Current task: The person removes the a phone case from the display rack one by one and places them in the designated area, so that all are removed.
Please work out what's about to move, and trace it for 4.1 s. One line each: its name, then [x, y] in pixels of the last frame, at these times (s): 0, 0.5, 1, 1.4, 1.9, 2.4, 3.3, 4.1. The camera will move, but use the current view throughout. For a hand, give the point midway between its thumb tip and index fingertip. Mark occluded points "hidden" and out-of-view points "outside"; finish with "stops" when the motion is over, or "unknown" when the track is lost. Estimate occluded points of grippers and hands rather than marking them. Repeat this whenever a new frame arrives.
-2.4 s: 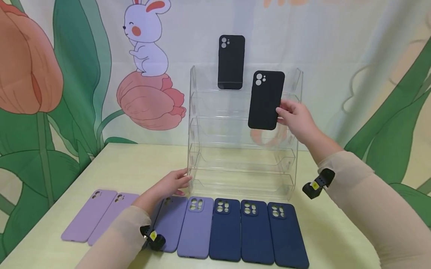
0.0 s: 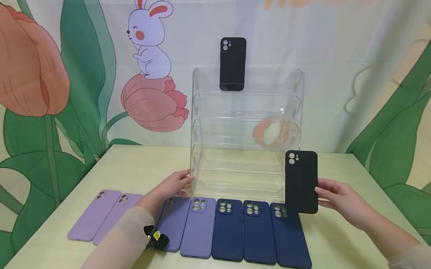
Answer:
black phone case: [301, 182] [312, 201] [325, 225] [327, 237] [326, 238] [322, 237] [318, 235] [318, 235]
right hand: [306, 180] [316, 198] [326, 220] [328, 228] [320, 224] [315, 213] [266, 149] [258, 115]

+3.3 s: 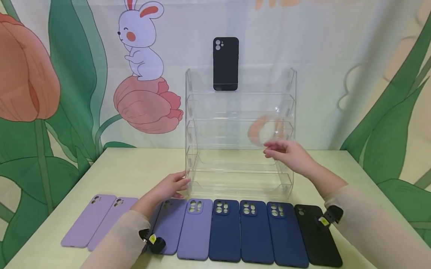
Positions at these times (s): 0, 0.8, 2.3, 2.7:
right hand: [261, 148] [252, 114] [238, 74] unknown

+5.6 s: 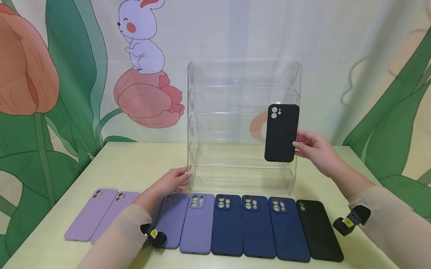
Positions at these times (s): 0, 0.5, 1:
black phone case: [281, 133] [293, 147] hidden
right hand: [286, 137] [296, 151] unknown

